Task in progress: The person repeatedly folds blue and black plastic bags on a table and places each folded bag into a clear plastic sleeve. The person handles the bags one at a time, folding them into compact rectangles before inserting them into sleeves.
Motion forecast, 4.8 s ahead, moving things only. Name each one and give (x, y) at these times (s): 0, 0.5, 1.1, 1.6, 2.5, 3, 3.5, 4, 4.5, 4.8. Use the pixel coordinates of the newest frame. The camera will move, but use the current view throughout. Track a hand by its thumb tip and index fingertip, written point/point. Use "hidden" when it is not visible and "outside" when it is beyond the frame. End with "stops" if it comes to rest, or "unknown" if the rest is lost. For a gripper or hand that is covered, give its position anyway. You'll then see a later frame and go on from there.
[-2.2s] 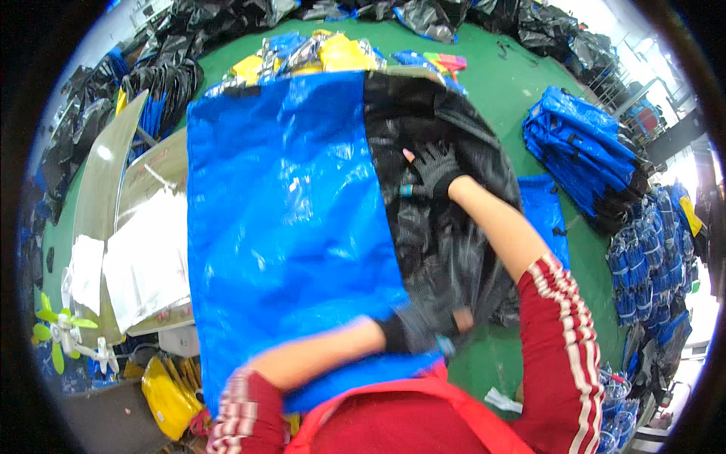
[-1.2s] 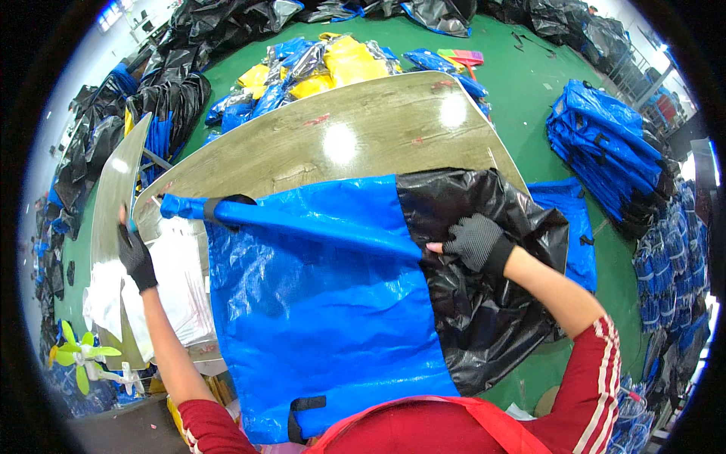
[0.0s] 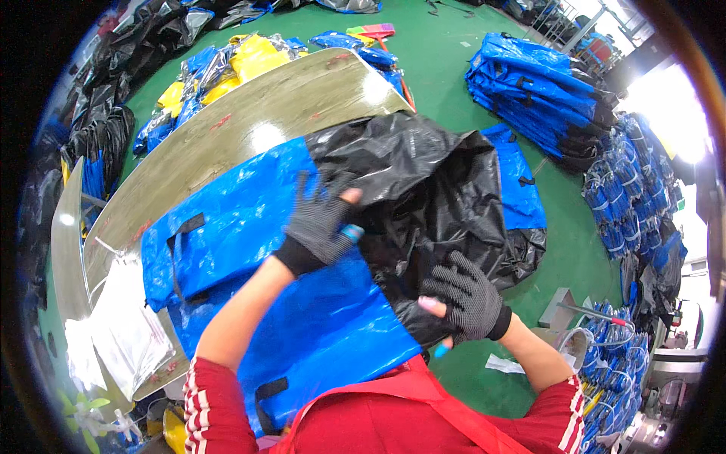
blue and black plastic bag: (335, 267) (305, 218) (262, 233) (280, 236) (293, 238) (286, 249) (294, 246) (312, 237) (303, 234) (241, 260)
left hand: (355, 236)/(360, 200) (400, 270)/(408, 224) (167, 357)/(163, 353) (274, 267)/(259, 230) (328, 280)/(349, 262) (165, 338)/(164, 323) (174, 326)/(139, 307) (325, 257)/(308, 209) (374, 229)/(354, 182) (331, 218)/(322, 186)
right hand: (436, 329)/(420, 307) (372, 208)/(377, 199) (342, 186)/(363, 178) (349, 188)/(364, 166) (344, 195)/(356, 184) (344, 185)/(366, 169) (345, 176)/(370, 162) (407, 150)/(424, 134) (442, 178)/(471, 167) (313, 247)/(304, 202)

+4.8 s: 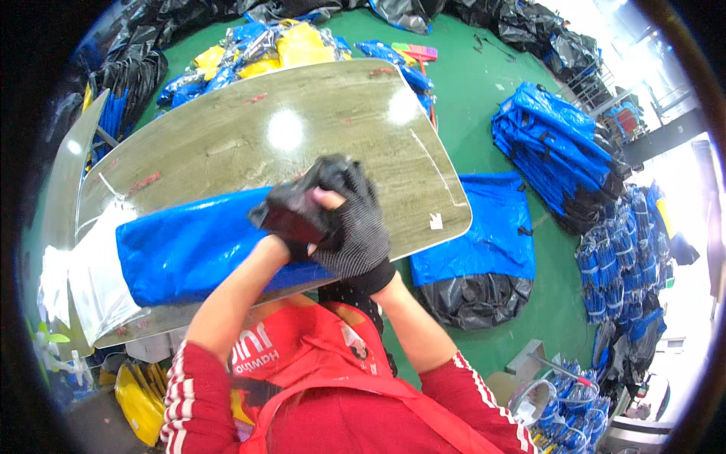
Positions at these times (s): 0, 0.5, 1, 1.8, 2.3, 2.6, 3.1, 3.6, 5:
blue and black plastic bag: (244, 238) (257, 262) (249, 265) (240, 239) (314, 232) (298, 242) (362, 247) (340, 285) (271, 320)
clear plastic sleeve: hidden hidden hidden hidden hidden hidden (186, 261) (210, 227) (215, 220)
left hand: (340, 222)/(338, 189) (284, 268)/(281, 233) (172, 276)/(143, 249) (155, 226)/(165, 210) (342, 225)/(353, 188) (344, 210)/(359, 191) (246, 265)/(225, 238) (248, 260)/(241, 239) (237, 266)/(239, 253)
right hand: (317, 244)/(321, 199) (310, 203)/(326, 176) (281, 241)/(282, 207) (250, 292)/(243, 273) (257, 318)/(255, 298) (314, 276)/(330, 232) (406, 266)/(397, 262) (382, 275)/(376, 253) (307, 302)/(311, 290)

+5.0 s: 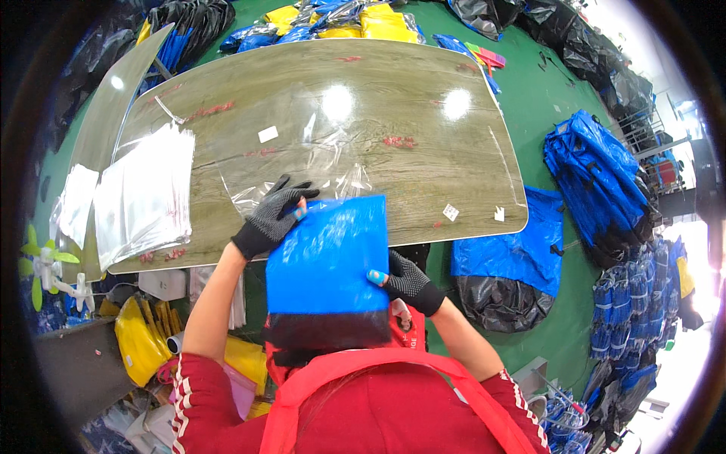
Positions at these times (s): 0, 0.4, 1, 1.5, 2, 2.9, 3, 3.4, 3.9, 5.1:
blue and black plastic bag: (329, 272) (323, 285) (317, 287) (320, 288) (340, 292) (344, 279) (342, 280) (347, 295) (339, 299) (356, 275)
clear plastic sleeve: (295, 159) (295, 171) (326, 172) (319, 207) (353, 218) (344, 235) (342, 236) (349, 263) (338, 271) (356, 281)
left hand: (307, 209)/(311, 198) (297, 250)/(301, 234) (273, 236)/(264, 216) (286, 302)/(288, 275) (289, 261)/(299, 257) (312, 337)/(307, 285) (306, 322)/(301, 276) (307, 317)/(304, 278) (300, 294)/(305, 279) (283, 202)/(302, 188)
right hand: (374, 260)/(375, 251) (364, 223)/(374, 231) (377, 254)/(382, 257) (352, 290)/(358, 260) (374, 322)/(372, 303) (389, 334)/(383, 311) (391, 337)/(383, 313) (398, 316)/(394, 277) (385, 308)/(388, 278) (419, 224)/(413, 199)

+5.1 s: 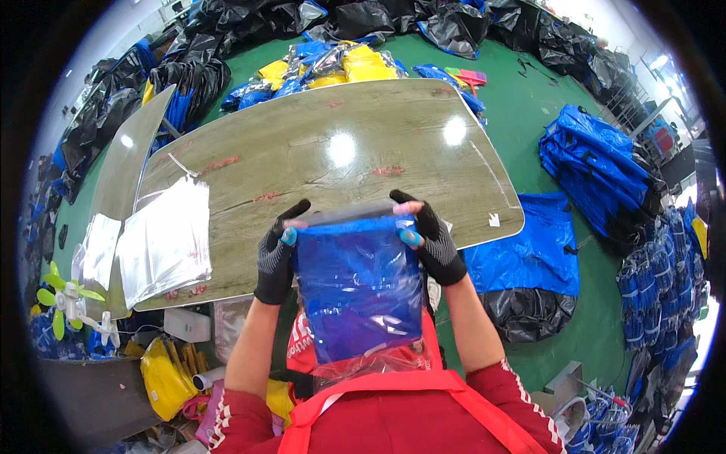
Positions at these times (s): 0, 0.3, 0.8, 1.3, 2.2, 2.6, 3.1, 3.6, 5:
blue and black plastic bag: (357, 289) (356, 291) (374, 315) (360, 306) (362, 304) (365, 299) (376, 301) (375, 302) (258, 131)
clear plastic sleeve: (357, 295) (358, 300) (372, 287) (360, 267) (362, 282) (362, 271) (372, 282) (374, 280) (256, 126)
left hand: (287, 232)/(303, 220) (286, 245)/(300, 235) (288, 216)/(295, 224) (288, 190)/(295, 203) (314, 260)/(313, 242) (322, 240)/(326, 233) (308, 197)/(320, 197) (285, 193)/(300, 198) (257, 130)/(264, 130)
right hand: (406, 235)/(400, 216) (408, 228)/(409, 227) (419, 193)/(417, 192) (412, 209)/(412, 203) (427, 242)/(391, 227) (397, 215)/(394, 212) (329, 196)/(327, 188) (468, 111)/(464, 118) (449, 325)/(461, 320)

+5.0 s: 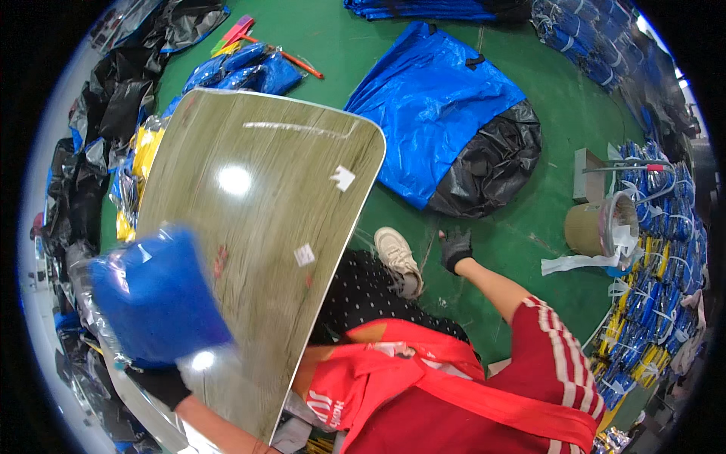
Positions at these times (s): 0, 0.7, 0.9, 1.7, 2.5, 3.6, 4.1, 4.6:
blue and black plastic bag: (159, 297) (135, 210) stops
clear plastic sleeve: (153, 297) (135, 210) stops
blue and black plastic bag: (445, 123) (398, 60) (278, 174) (302, 263) (296, 243) (314, 247) (311, 250) (300, 253)
left hand: (147, 352)/(149, 337) (200, 311)/(214, 283) (156, 319)/(168, 284) (254, 438)/(237, 439) (286, 284)/(255, 258) (272, 446)/(252, 444) (189, 352)/(185, 358) (212, 302)/(176, 298)
right hand: (436, 250)/(441, 232) (508, 9)/(524, 1) (501, 381)/(465, 345) (298, 144)/(315, 121) (319, 176)/(304, 132) (206, 200)/(192, 188) (262, 128)/(274, 110) (182, 130)/(183, 92)

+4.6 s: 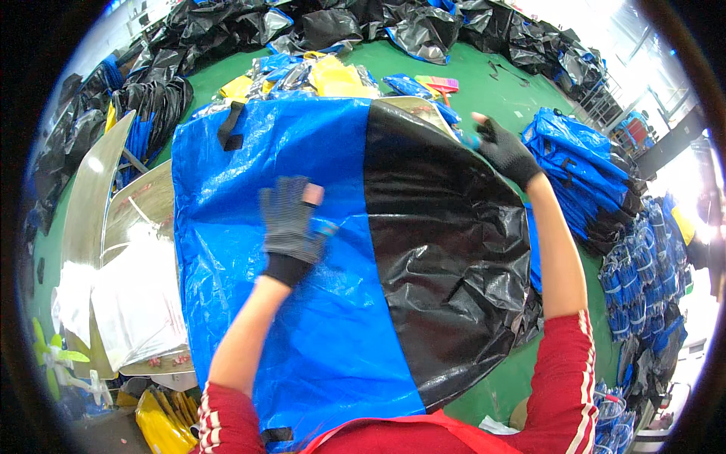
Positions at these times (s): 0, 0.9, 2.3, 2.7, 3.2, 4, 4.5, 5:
blue and black plastic bag: (352, 267) (349, 290) (347, 306) (328, 304) (328, 279) (338, 264) (355, 289) (346, 299)
left hand: (320, 229)/(303, 192) (313, 232)/(308, 209) (242, 223)/(233, 200) (144, 271)/(116, 268) (171, 218)/(163, 225) (212, 217)/(180, 204) (326, 289)/(316, 263) (239, 256)/(226, 240)
right hand: (466, 142)/(475, 122) (400, 230)/(385, 211) (456, 224)/(451, 179) (428, 200)/(418, 175) (449, 200)/(440, 186) (469, 155)/(466, 129) (410, 244)/(410, 225) (396, 230)/(393, 194)

